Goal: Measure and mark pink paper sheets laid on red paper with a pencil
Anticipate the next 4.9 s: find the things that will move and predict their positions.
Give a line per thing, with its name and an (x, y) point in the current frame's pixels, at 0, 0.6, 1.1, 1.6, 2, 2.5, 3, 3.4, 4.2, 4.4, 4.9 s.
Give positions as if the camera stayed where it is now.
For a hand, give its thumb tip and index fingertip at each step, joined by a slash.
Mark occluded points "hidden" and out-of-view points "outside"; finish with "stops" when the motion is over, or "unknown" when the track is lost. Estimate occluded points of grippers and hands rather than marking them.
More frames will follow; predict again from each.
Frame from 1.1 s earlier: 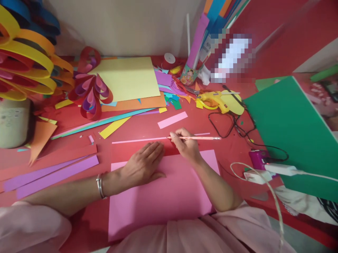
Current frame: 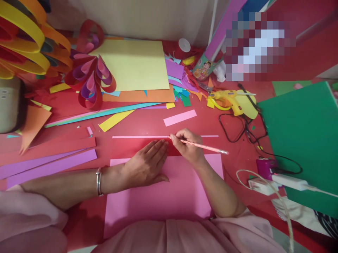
pink pencil: (200, 145) (200, 146) (200, 146) (203, 143) (188, 139) (188, 139) (188, 140) (188, 140) (181, 140) stops
left hand: (172, 181)/(168, 150) (172, 181)/(168, 150) (171, 180)/(169, 151) (170, 180)/(168, 150) (169, 173)/(166, 149) (168, 173)/(165, 150) (168, 173)/(167, 149) (168, 173)/(165, 150) (169, 175)/(164, 151) stops
right hand: (171, 135)/(178, 142) (172, 135)/(178, 141) (171, 135)/(178, 141) (168, 134)/(173, 140) (162, 133)/(169, 140) (162, 133)/(168, 141) (162, 133)/(168, 140) (162, 133)/(168, 141) (152, 136)/(159, 141) stops

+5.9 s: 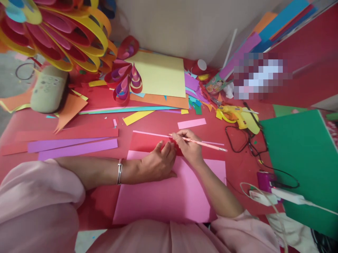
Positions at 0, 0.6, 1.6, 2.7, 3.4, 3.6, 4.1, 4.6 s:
pink pencil: (199, 143) (188, 133) (184, 138) (184, 137) (176, 137) stops
left hand: (176, 173)/(175, 150) (168, 171)/(166, 149) (164, 174)/(159, 148) (164, 173)/(160, 148) (161, 174)/(160, 150) stops
right hand: (172, 133)/(176, 138) (164, 128)/(168, 134) (160, 131)/(166, 138) (160, 131)/(165, 138) (152, 131)/(157, 136) stops

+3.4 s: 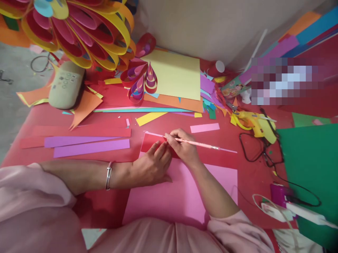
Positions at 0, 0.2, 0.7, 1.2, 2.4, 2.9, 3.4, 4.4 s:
pink pencil: (192, 143) (190, 143) (190, 143) (190, 143) (181, 135) (181, 135) (181, 135) (201, 131)
right hand: (166, 135)/(170, 140) (165, 135)/(169, 140) (164, 136)/(168, 140) (164, 135)/(168, 140) (155, 131)/(161, 137) (155, 131)/(161, 137) (155, 131)/(161, 137) (188, 178)/(192, 154)

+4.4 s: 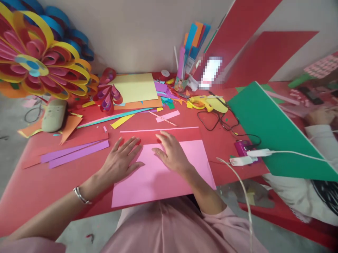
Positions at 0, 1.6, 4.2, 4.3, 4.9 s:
left hand: (144, 162)/(144, 146) (131, 235)/(130, 242) outside (143, 222)/(145, 234) (186, 153)/(186, 140)

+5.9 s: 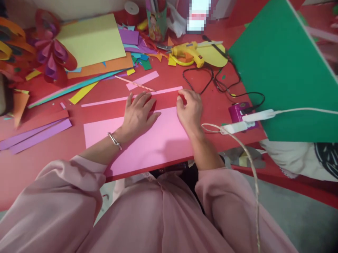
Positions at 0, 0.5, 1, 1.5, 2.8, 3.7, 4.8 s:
wide red paper strip: (131, 108) (132, 110) (134, 108) (133, 110) (106, 26) (110, 42) (110, 42)
left hand: (159, 113)/(156, 100) (159, 112)/(156, 103) (158, 112)/(156, 103) (158, 110)/(155, 97) (96, 20)/(94, 25) (150, 93)/(153, 90) (156, 125)/(157, 115)
right hand: (180, 98)/(176, 92) (169, 105)/(174, 95) (176, 101)/(185, 98) (183, 91)/(189, 87) (184, 93)/(183, 84) (177, 100)/(174, 96) (182, 99)/(179, 96)

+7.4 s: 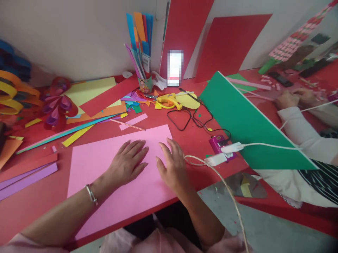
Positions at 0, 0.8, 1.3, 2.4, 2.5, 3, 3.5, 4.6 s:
pink pencil: (128, 124) (128, 124) (131, 127) (128, 117) (128, 117) (128, 117) (128, 117) hidden
pink paper sheet with teal sheet backing: (124, 179) (124, 179) (124, 179) (119, 179) (118, 181) (118, 179) (120, 172) (108, 144)
left hand: (145, 162)/(149, 149) (123, 154)/(120, 140) (127, 123)/(132, 123) unknown
right hand: (160, 155)/(160, 142) (163, 161)/(164, 148) (162, 168)/(162, 157) (162, 171)/(164, 155) (162, 170)/(165, 154) (166, 161)/(170, 147) (164, 159)/(164, 150) (164, 137)/(162, 137)

